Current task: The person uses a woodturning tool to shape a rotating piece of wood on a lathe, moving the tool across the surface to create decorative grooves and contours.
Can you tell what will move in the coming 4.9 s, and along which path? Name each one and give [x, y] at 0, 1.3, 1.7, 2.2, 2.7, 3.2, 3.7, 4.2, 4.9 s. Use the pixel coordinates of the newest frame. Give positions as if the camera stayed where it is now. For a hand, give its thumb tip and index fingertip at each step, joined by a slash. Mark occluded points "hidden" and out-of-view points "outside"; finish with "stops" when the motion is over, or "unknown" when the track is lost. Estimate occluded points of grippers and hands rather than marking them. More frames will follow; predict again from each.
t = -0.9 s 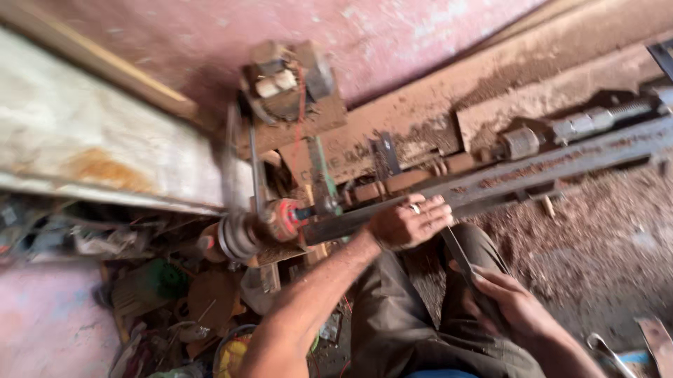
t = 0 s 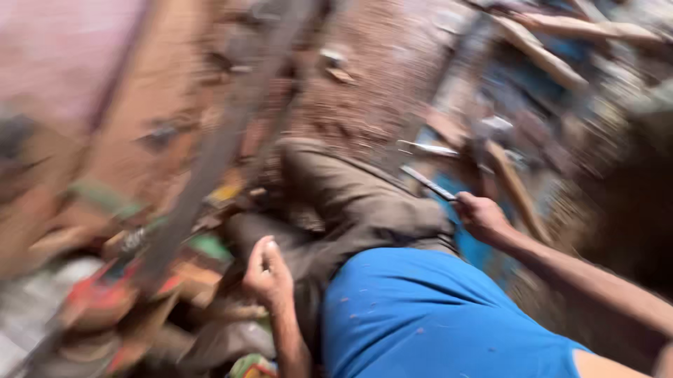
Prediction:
left hand: [276, 241]/[276, 236] [312, 177]/[292, 150] [311, 173]/[293, 146] [312, 169]/[292, 143] [311, 165]/[292, 143] [311, 167]/[289, 145] [306, 174]/[286, 153] [306, 173]/[286, 152] [308, 165]/[287, 143]
right hand: [458, 210]/[464, 211] [331, 194]/[325, 163] [334, 190]/[325, 162] [333, 188]/[328, 161] [333, 182]/[324, 156] [332, 185]/[324, 160] [327, 193]/[320, 166] [326, 191]/[319, 164] [329, 181]/[321, 158]

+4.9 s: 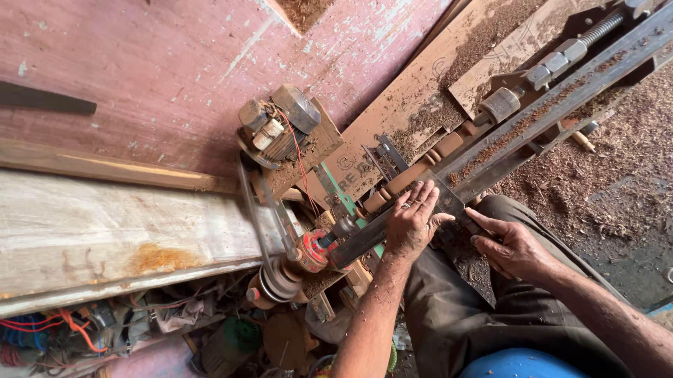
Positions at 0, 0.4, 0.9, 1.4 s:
wide flat dark turning chisel: [464, 216] [463, 216] [451, 221] [447, 228]
left hand: [453, 215]/[435, 188] [454, 216]/[436, 189] [442, 219]/[424, 193] [436, 226]/[421, 198]
right hand: [472, 238]/[468, 210] [472, 238]/[468, 210] [458, 244]/[455, 215] [450, 252]/[449, 221]

